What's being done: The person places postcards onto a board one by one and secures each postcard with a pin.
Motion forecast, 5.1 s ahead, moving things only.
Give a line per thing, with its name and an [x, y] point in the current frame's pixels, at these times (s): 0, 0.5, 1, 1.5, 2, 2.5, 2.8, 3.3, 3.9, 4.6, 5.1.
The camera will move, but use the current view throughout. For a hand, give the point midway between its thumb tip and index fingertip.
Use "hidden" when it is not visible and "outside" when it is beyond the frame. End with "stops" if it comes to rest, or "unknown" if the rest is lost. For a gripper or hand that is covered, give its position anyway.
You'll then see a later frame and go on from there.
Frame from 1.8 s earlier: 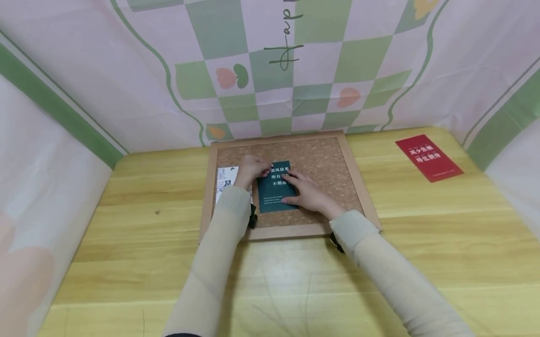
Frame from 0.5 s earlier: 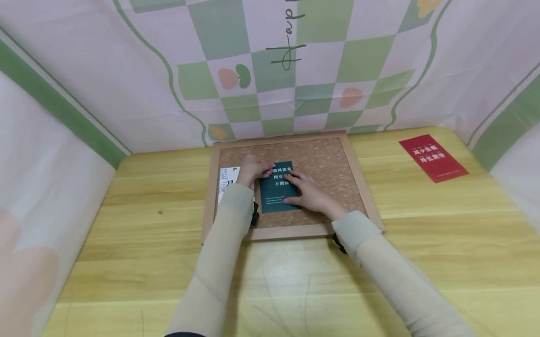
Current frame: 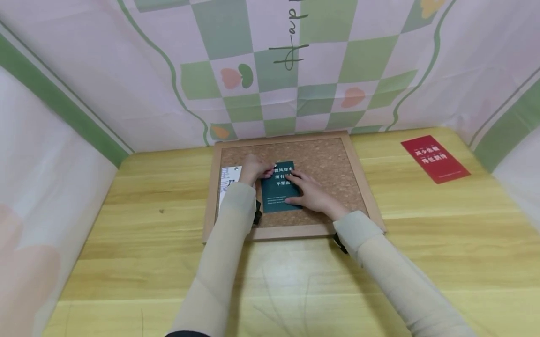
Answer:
left hand: [285, 166] [285, 166] [285, 166] [285, 166] [284, 166] [284, 167] [284, 167] [284, 167] [284, 165] [275, 157] [248, 150]

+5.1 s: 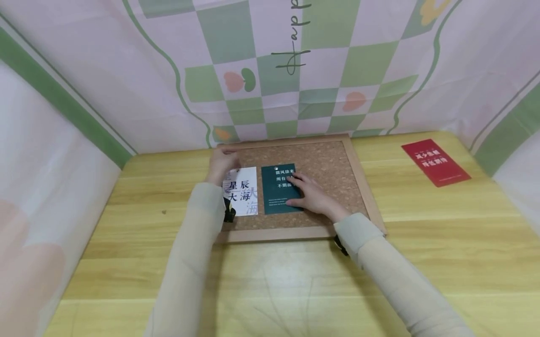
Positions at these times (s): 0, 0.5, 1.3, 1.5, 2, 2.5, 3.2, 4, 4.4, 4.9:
left hand: [250, 152] [231, 156] [228, 166] stops

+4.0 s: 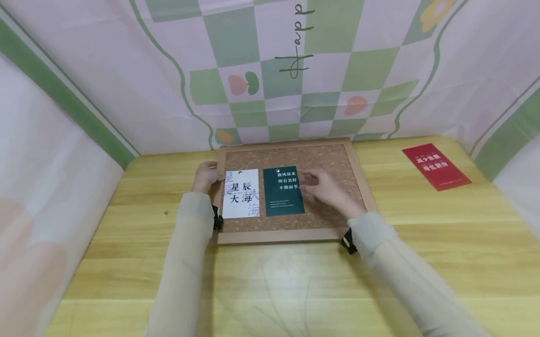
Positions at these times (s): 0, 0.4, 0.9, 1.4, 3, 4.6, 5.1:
red postcard with white text: [436, 167] [436, 167] [436, 167] [435, 166] [433, 165] [425, 172] [428, 175]
right hand: [312, 178] [348, 158] [411, 146] [451, 160] [459, 177] [455, 182] [455, 185]

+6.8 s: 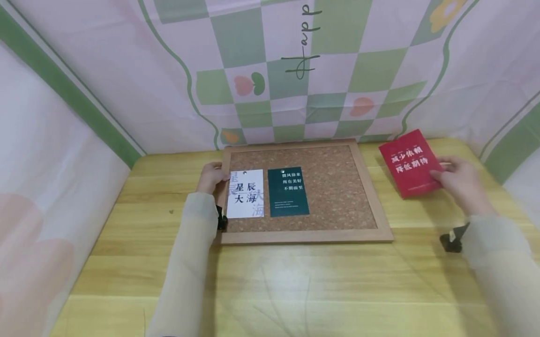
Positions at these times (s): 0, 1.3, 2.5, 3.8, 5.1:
red postcard with white text: [413, 164] [360, 172] [339, 181] [336, 185] [334, 187]
right hand: [444, 165] [387, 176] [364, 187] [362, 188] [358, 189]

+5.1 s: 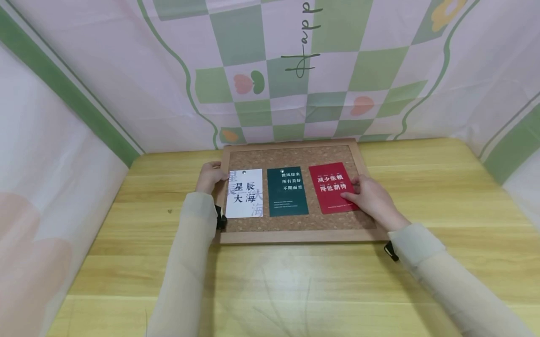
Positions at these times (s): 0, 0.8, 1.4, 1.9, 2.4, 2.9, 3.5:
right hand: [357, 189] [358, 189] [356, 188] [352, 187] [350, 187] [348, 189] [345, 191]

